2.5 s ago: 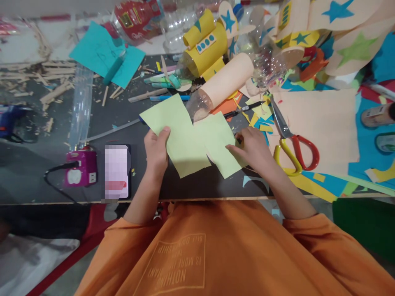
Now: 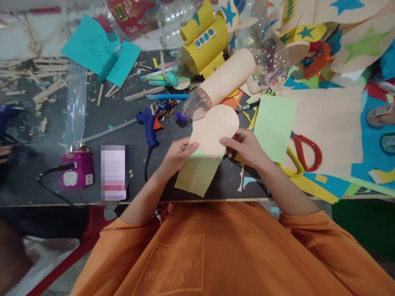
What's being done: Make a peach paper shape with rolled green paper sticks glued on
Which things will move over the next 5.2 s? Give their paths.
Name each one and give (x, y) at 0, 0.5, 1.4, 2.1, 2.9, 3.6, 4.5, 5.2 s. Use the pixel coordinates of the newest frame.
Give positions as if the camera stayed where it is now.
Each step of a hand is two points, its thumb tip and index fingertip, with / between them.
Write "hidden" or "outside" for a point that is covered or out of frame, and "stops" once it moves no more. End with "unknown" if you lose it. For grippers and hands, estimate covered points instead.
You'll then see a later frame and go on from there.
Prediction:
light green paper sheet: (197, 171) (198, 173) (194, 149) (198, 143) (214, 147) (212, 149) stops
rounded peach paper cutout: (214, 132) (214, 132) (243, 132) (236, 123) stops
left hand: (201, 145)/(202, 149) (203, 148)/(203, 151) (186, 135)/(189, 138) (193, 133)/(193, 136) (213, 146)/(211, 137) (204, 137)/(207, 132) stops
right hand: (220, 138)/(222, 140) (220, 134)/(227, 146) (245, 124)/(254, 132) (212, 161)/(206, 162) (220, 137)/(225, 132) (217, 142)/(224, 144) (219, 137)/(225, 142) (220, 136)/(225, 140)

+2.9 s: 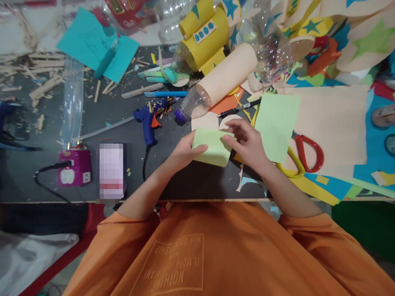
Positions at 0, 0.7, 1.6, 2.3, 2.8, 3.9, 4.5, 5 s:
left hand: (211, 146)/(210, 136) (203, 136)/(206, 131) (202, 138)/(206, 132) (202, 138)/(206, 133) (202, 138)/(206, 133) (202, 138)/(204, 132) (201, 133)/(197, 127) (199, 134)/(199, 134)
right hand: (219, 136)/(224, 131) (215, 142)/(223, 143) (218, 136)/(224, 141) (219, 135)/(224, 139) (219, 135)/(225, 138) (223, 132)/(230, 140) (227, 130)/(234, 138) (230, 128)/(237, 136)

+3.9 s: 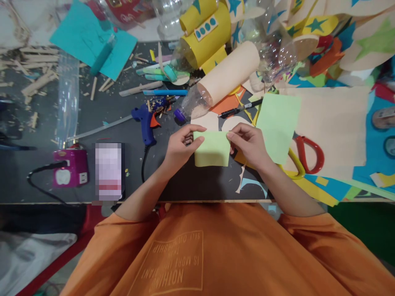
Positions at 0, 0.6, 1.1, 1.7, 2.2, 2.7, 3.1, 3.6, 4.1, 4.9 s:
light green paper sheet: (212, 148) (216, 147) (216, 144) (218, 143) (220, 139) (220, 140) (224, 134) (223, 134) (223, 135) (230, 132)
left hand: (203, 138)/(204, 133) (202, 133)/(197, 127) (199, 134)/(199, 135) (200, 136)/(206, 129) (202, 138)/(206, 138) (202, 140)/(209, 133) (206, 141)/(208, 141) (204, 141)/(207, 141) (205, 142)/(209, 138) (210, 147)/(213, 144)
right hand: (225, 133)/(231, 141) (228, 131)/(235, 139) (232, 129)/(238, 136) (234, 127)/(240, 135) (237, 125)/(242, 133) (235, 125)/(241, 133) (242, 119)/(248, 129) (241, 120)/(246, 130) (241, 120)/(246, 130) (248, 115)/(252, 126)

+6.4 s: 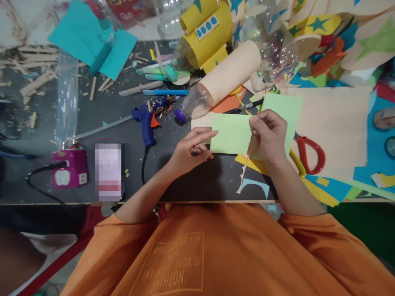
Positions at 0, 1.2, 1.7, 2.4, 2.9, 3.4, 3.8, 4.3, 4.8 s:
scissors with red and yellow handles: (299, 151) (299, 151) (299, 151) (299, 151) (299, 151) (299, 151) (298, 153) (302, 150) (361, 143)
light green paper sheet: (230, 133) (216, 145) (211, 148) (209, 129) (207, 129) (203, 127) (204, 127) (205, 129) (207, 133)
left hand: (211, 152)/(218, 135) (200, 140)/(203, 125) (201, 136)/(201, 135) (203, 135)/(202, 123) (202, 138)/(203, 126) (198, 135)/(197, 118) (198, 135)/(197, 118) (194, 140)/(200, 120) (200, 141)/(203, 121)
right hand: (247, 114)/(253, 126) (222, 143)/(217, 140) (222, 147)/(227, 152) (220, 147)/(215, 139) (232, 131)/(231, 141) (295, 143)/(299, 134) (290, 160)/(297, 138) (296, 152)/(295, 137) (316, 159)/(340, 140)

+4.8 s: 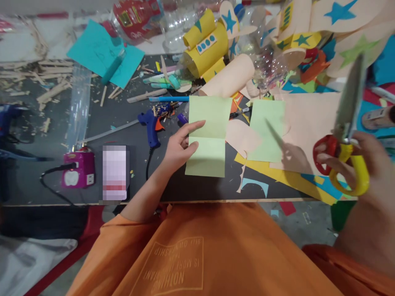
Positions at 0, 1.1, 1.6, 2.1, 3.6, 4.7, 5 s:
scissors with red and yellow handles: (343, 138) hidden (272, 155) hidden (261, 155) (250, 153) (251, 153)
light green paper sheet: (208, 134) (212, 136) (212, 136) (214, 137) (217, 138) (219, 137) (219, 136)
left hand: (202, 142)/(205, 124) (200, 149)/(207, 124) (202, 149)/(208, 124) (202, 149)/(209, 125) (207, 153)/(214, 127) (212, 155)/(217, 129) (212, 155)/(218, 128)

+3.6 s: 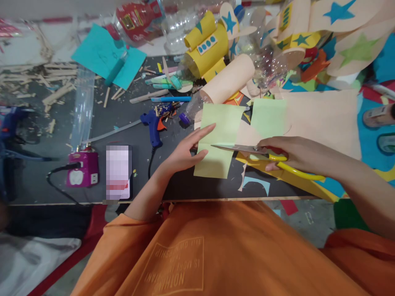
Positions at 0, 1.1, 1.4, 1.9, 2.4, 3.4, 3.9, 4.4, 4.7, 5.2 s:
scissors with red and yellow handles: (262, 153) (251, 152) (252, 152) (248, 152) (273, 144) (277, 142) stops
light green paper sheet: (218, 137) (220, 136) (220, 135) (223, 129) (210, 120) (211, 140) (213, 148) (214, 149) (217, 126) (217, 147)
small light green paper piece: hidden (214, 166) (214, 166) (215, 167) (219, 173) stops
left hand: (208, 151)/(215, 126) (214, 154)/(218, 128) (214, 154)/(219, 127) (215, 156)/(223, 130) (202, 137)/(204, 121) (208, 135)/(198, 135) (209, 136)/(209, 136) (214, 134)/(213, 137) (203, 122)/(204, 117) (215, 138)/(208, 142)
right hand: (260, 166)/(256, 151) (250, 165)/(247, 153) (249, 166)/(249, 154) (245, 165)/(246, 154) (271, 153)/(272, 146) (221, 136)/(228, 135) (217, 135)/(219, 136) (218, 137)/(218, 137) (222, 134)/(224, 129) (218, 139)/(219, 136)

